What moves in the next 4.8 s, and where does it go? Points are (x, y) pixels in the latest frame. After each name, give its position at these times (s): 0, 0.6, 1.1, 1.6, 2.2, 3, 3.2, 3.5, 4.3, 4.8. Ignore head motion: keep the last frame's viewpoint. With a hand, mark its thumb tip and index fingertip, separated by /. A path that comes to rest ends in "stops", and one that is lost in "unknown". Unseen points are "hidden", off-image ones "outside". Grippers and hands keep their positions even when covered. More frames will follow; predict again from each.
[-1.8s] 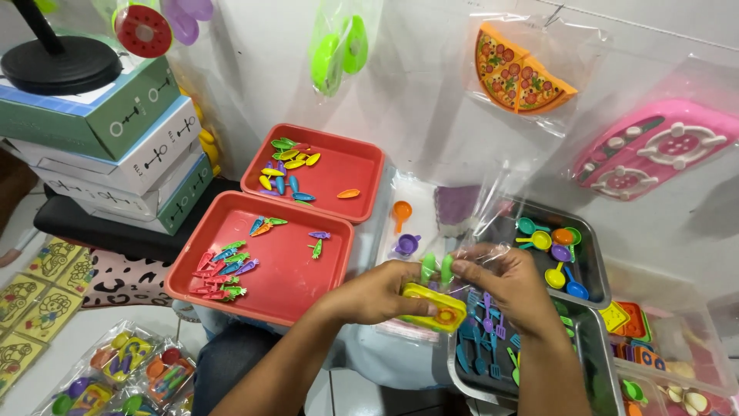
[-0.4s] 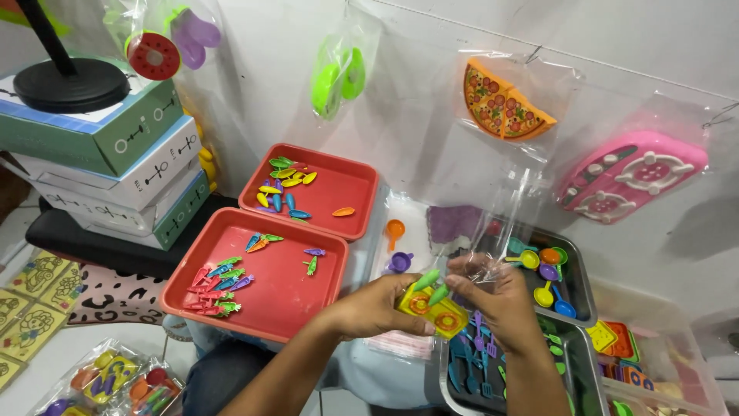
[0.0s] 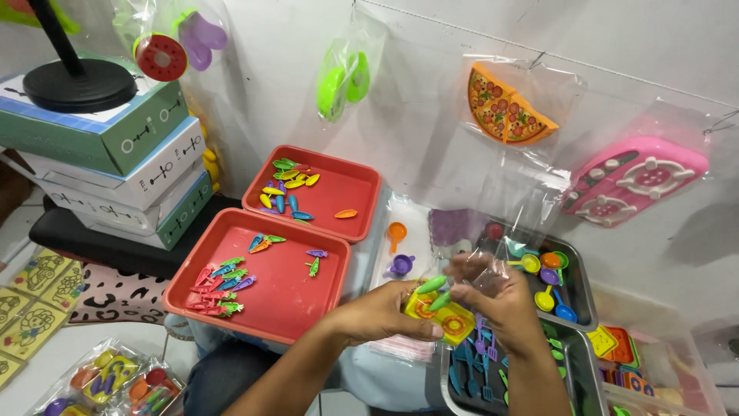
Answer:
clear plastic bag with yellow toy stove: (450, 298) (453, 295) (448, 292) (436, 294) (389, 291) (384, 293) (389, 295) (398, 295) (393, 299) (424, 295)
pair of yellow toy utensils: hidden hidden hidden hidden (421, 291) (444, 279) (503, 265) (482, 251) (433, 257) (482, 266)
left hand: (434, 334)/(448, 310) (434, 321)/(445, 306) (432, 316)/(439, 302) (433, 303)/(432, 256) (395, 244)/(410, 235) (402, 249)/(407, 240) (404, 255)/(409, 246) (419, 267)/(424, 258) (408, 266)/(415, 253) (430, 330)/(440, 258)
right hand: (455, 294)/(457, 261) (467, 274)/(469, 259) (460, 283)/(463, 260) (449, 287)/(439, 270) (463, 305)/(447, 289) (463, 288)/(458, 275) (524, 271)/(519, 257) (507, 260)/(508, 238) (454, 253)/(492, 186) (461, 286)/(467, 277)

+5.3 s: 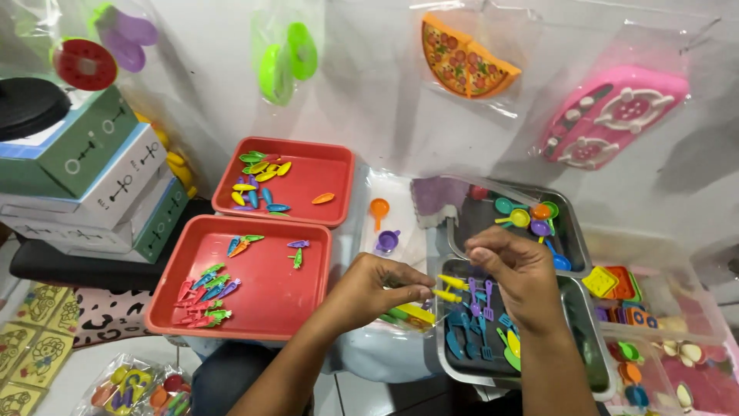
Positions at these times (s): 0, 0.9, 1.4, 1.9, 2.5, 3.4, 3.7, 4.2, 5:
clear plastic bag with yellow toy stove: (430, 298) (432, 286) (429, 283) (426, 276) (428, 273) (396, 288) (395, 332) (378, 286) (370, 303)
pair of yellow toy utensils: (450, 289) (440, 289) (443, 281) (433, 274) (435, 274) hidden hidden hidden hidden
small purple toy pot: (387, 240) (387, 240) (387, 240) (387, 240) (387, 240) (387, 240) (387, 240) (405, 238) (478, 231)
left hand: (423, 296)/(431, 283) (420, 302)/(426, 280) (419, 309)/(429, 250) (418, 296)/(425, 254) (422, 295)/(426, 256) (388, 238)/(401, 220) (402, 257)/(414, 243) (385, 231)/(395, 220) (394, 253)/(404, 242)
right hand: (475, 252)/(470, 243) (464, 263)/(459, 248) (455, 270)/(455, 257) (449, 275)/(454, 253) (449, 269)/(455, 246) (418, 298)/(408, 297) (420, 300)/(402, 301) (408, 231)/(407, 221) (517, 244)/(528, 226)

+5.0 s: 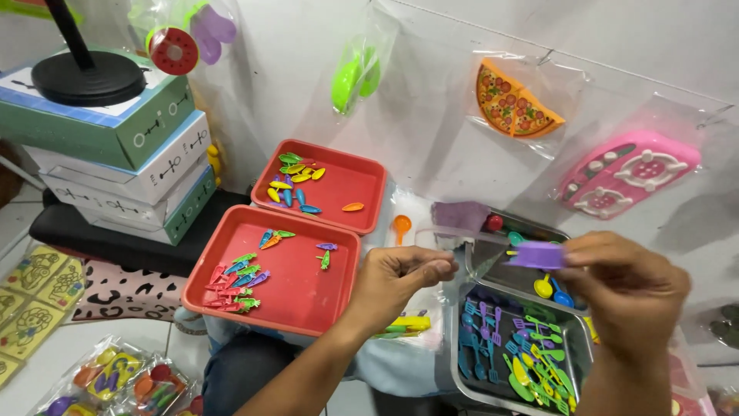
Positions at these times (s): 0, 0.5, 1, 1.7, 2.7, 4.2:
clear plastic bag with yellow toy stove: (413, 310) (415, 314) (412, 318) (419, 310) (445, 324) (402, 261)
small purple toy pot: (538, 255) (459, 254) (445, 261) (431, 267) (459, 283) (385, 237)
left hand: (443, 267)/(450, 258) (445, 277)/(450, 258) (450, 290)/(451, 268) (447, 280)/(453, 259) (450, 316)/(461, 300) (416, 251)/(409, 227)
right hand: (562, 273)/(576, 259) (480, 273)/(482, 250) (462, 276)/(462, 261) (436, 305)/(440, 280) (492, 280)/(491, 256) (419, 236)/(412, 239)

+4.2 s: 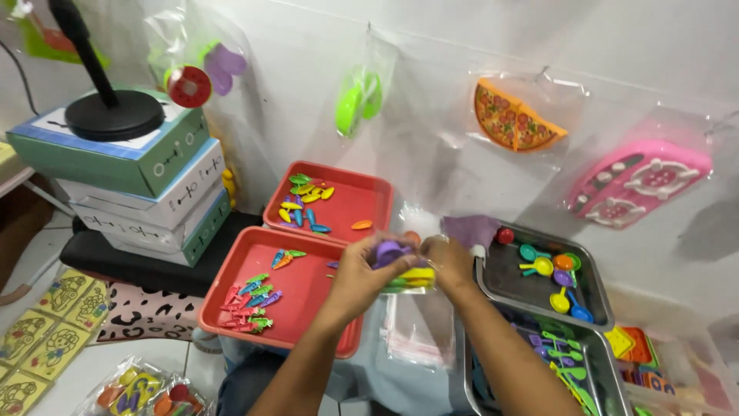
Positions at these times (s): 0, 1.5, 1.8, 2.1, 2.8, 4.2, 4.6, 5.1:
clear plastic bag with yellow toy stove: (406, 275) (485, 323) (481, 324) (478, 331) (467, 322) (457, 294) (457, 291) (452, 288)
small purple toy pot: (389, 252) (454, 316) (456, 316) (456, 319) (450, 300) (446, 296) (442, 292) (439, 288)
small orange toy pan: (411, 239) (593, 292) (572, 296) (566, 294) (489, 320) (474, 300) (470, 297) (467, 296)
left hand: (420, 265)/(412, 241) (472, 338)/(473, 312) (480, 339)/(479, 312) (479, 343)/(480, 319) (473, 318)/(475, 290) (453, 276)/(457, 273) (450, 276)/(453, 266) (445, 272)/(448, 265)
right hand: (427, 250)/(420, 252) (603, 301)/(621, 295) (576, 297)/(587, 286) (582, 295)/(591, 293) (487, 298)/(487, 262) (486, 291)/(482, 280) (490, 290)/(485, 281) (494, 286)/(489, 279)

